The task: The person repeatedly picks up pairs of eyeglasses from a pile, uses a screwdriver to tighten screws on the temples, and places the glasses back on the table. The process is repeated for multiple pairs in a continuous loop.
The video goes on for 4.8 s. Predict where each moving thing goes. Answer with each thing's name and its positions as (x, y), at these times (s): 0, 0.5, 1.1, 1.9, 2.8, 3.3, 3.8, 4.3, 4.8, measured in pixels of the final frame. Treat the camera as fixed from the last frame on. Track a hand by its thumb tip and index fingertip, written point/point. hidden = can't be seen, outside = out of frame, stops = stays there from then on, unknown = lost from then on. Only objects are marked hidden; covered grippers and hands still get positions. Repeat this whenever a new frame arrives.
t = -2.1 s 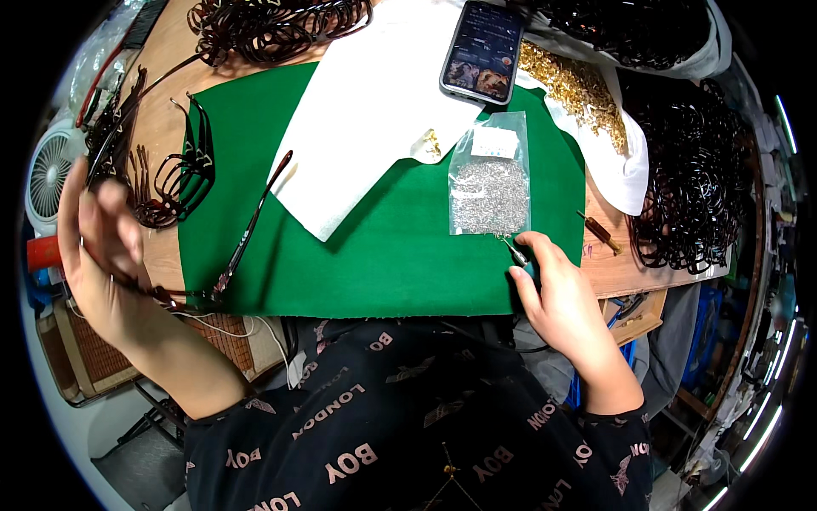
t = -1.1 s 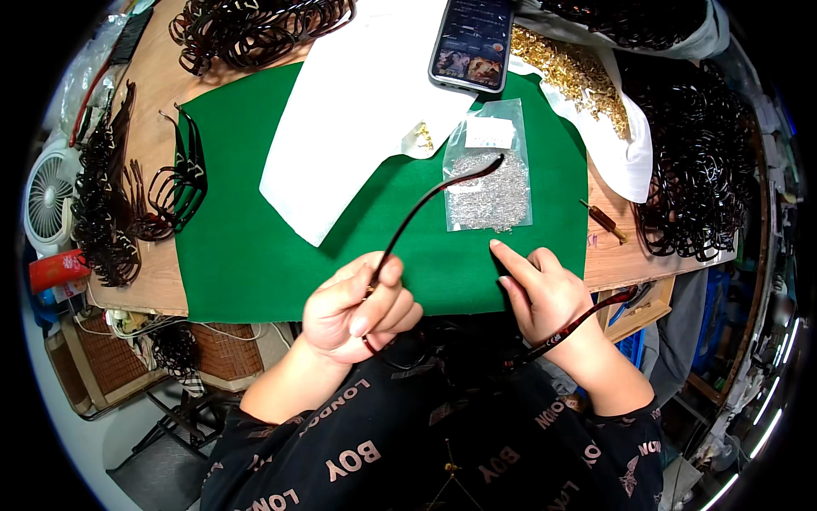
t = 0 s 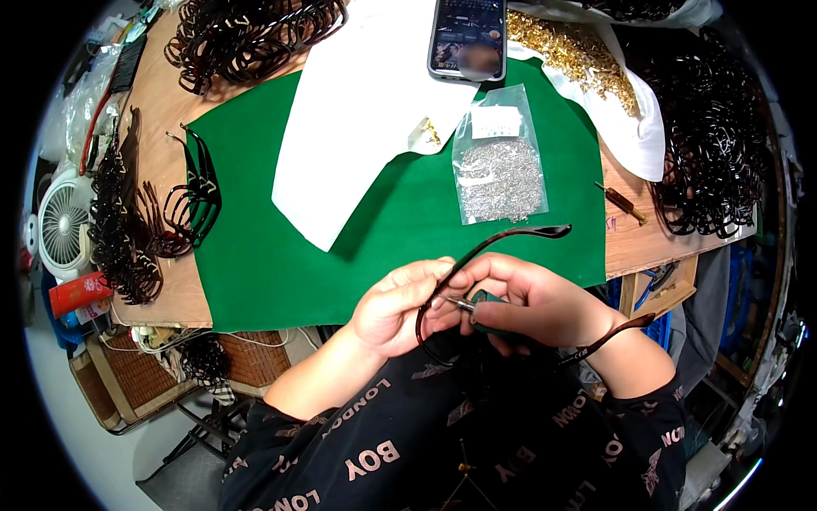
green and red electric screwdriver: (500, 319) (564, 260) (540, 284) (494, 325) (551, 262) (565, 261) (551, 260) hidden hidden
dark tortoiseshell eyeglasses: (479, 358) (328, 268) (232, 333) (475, 359) (178, 277) hidden hidden hidden hidden
dark tortoiseshell eyeglasses: hidden hidden hidden hidden hidden (240, 71) (197, 300) (370, 352) (478, 357)
left hand: (424, 279)/(460, 272) (307, 248)/(281, 209) (149, 392)/(151, 378) (410, 259)/(452, 255) (217, 229)/(214, 240) (231, 73)/(225, 59) (118, 281)/(132, 199) (246, 358)/(230, 348) (413, 262)/(454, 253)
right hand: (474, 314)/(460, 300) (551, 258)/(554, 227) (548, 270)/(537, 236) (472, 281)/(446, 291) (547, 226)/(521, 223) (555, 252)/(548, 224) (539, 260)/(541, 225) (536, 273)/(530, 237) (542, 271)/(531, 236)

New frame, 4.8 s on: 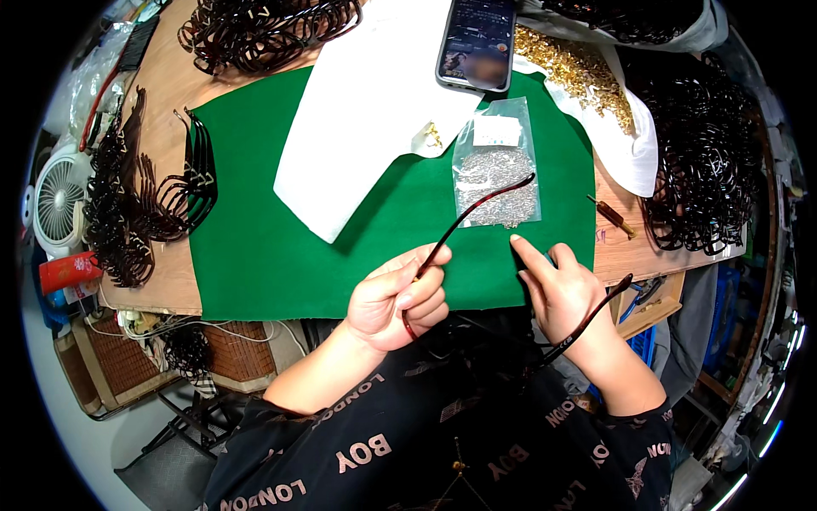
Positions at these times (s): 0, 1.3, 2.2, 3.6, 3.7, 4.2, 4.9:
green and red electric screwdriver: hidden (532, 261) hidden (501, 324) (498, 326) (484, 331) (484, 328)
dark tortoiseshell eyeglasses: (466, 358) (314, 261) (405, 363) (463, 358) stops
left hand: (408, 260)/(448, 253) (225, 204)/(222, 180) (261, 308)/(279, 318) (406, 251)/(441, 256) (406, 253)/(443, 257) (406, 266)/(444, 260) (409, 258)/(445, 257)
right hand: (531, 276)/(522, 242) (521, 262)/(531, 240) (530, 282)/(518, 249) (490, 304)/(459, 282) (482, 302)/(449, 283) (463, 298)/(430, 286) (466, 284)/(432, 286)

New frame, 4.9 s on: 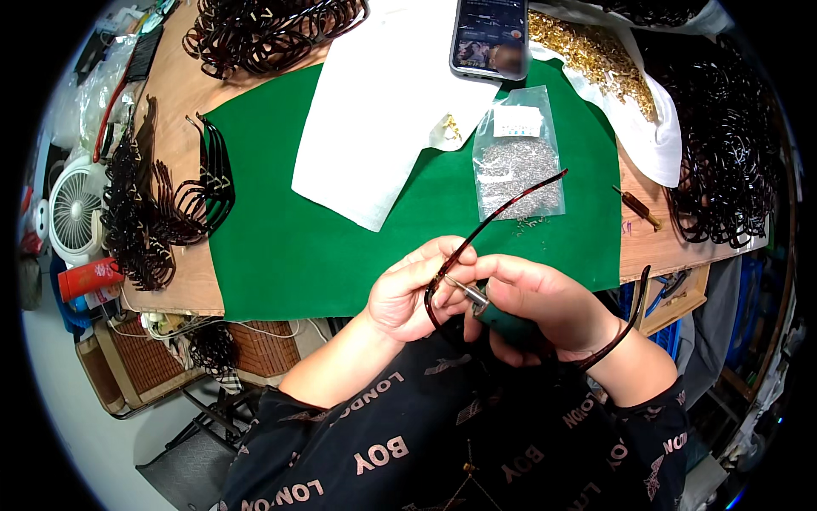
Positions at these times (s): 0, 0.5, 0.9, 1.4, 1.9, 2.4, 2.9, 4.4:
green and red electric screwdriver: (508, 327) (510, 325) (559, 252) (571, 262) (574, 258) (583, 263) hidden hidden
dark tortoiseshell eyeglasses: (488, 359) (494, 362) (298, 310) (196, 258) hidden hidden hidden hidden
small stack of dark eyeglasses: (195, 202) (195, 202) (195, 202) (195, 202) (175, 209) (149, 124) (132, 145) (134, 147)
left hand: (431, 255)/(469, 253) (440, 251)/(475, 252) (293, 335)/(285, 302) (231, 201)/(221, 204) (198, 202)/(201, 176) (137, 134)/(138, 127) (143, 120)/(142, 117) (143, 122)/(127, 127)
right hand: (490, 282)/(456, 284) (495, 281)/(464, 287) (555, 219)/(523, 215) (573, 222)/(542, 214) (581, 222)/(555, 223) (592, 227)/(564, 221) (596, 216)/(573, 219) (594, 217)/(573, 222)

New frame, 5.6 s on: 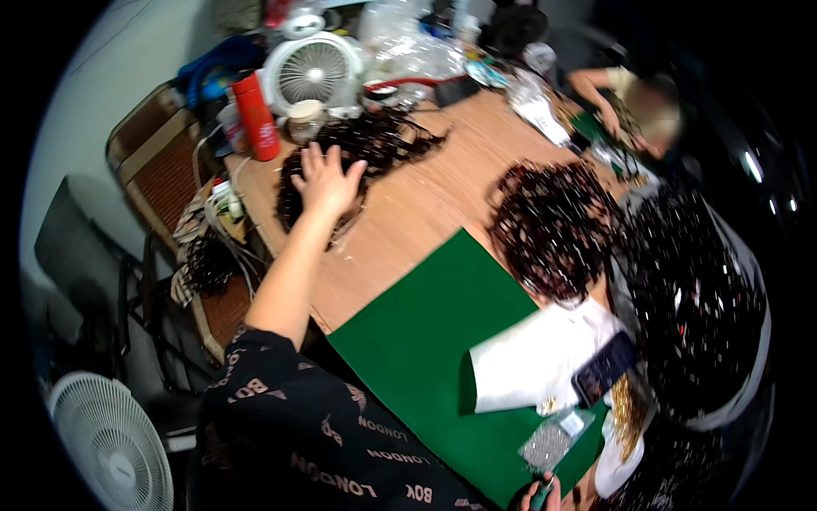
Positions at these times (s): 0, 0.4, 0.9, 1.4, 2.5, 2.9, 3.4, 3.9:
green and red electric screwdriver: (540, 497) (533, 502) (534, 505) hidden (507, 510) (500, 495) (500, 495) hidden
dark tortoiseshell eyeglasses: hidden hidden (494, 265) (373, 337) (478, 506) (473, 504) (482, 504) (423, 400)
left hand: (362, 168)/(332, 149) (516, 253)/(528, 234) (493, 256)/(500, 248) (363, 319)/(378, 297) (497, 440)/(522, 431) (490, 442)/(519, 422) (492, 450)/(520, 436) (432, 339)/(442, 319)
right hand: (558, 488)/(542, 491) (555, 493)/(543, 477) (528, 500)/(540, 482) (517, 502)/(530, 482) (516, 492)/(501, 473) (510, 474)/(491, 461) (509, 477)/(490, 475) (515, 505)/(528, 484)

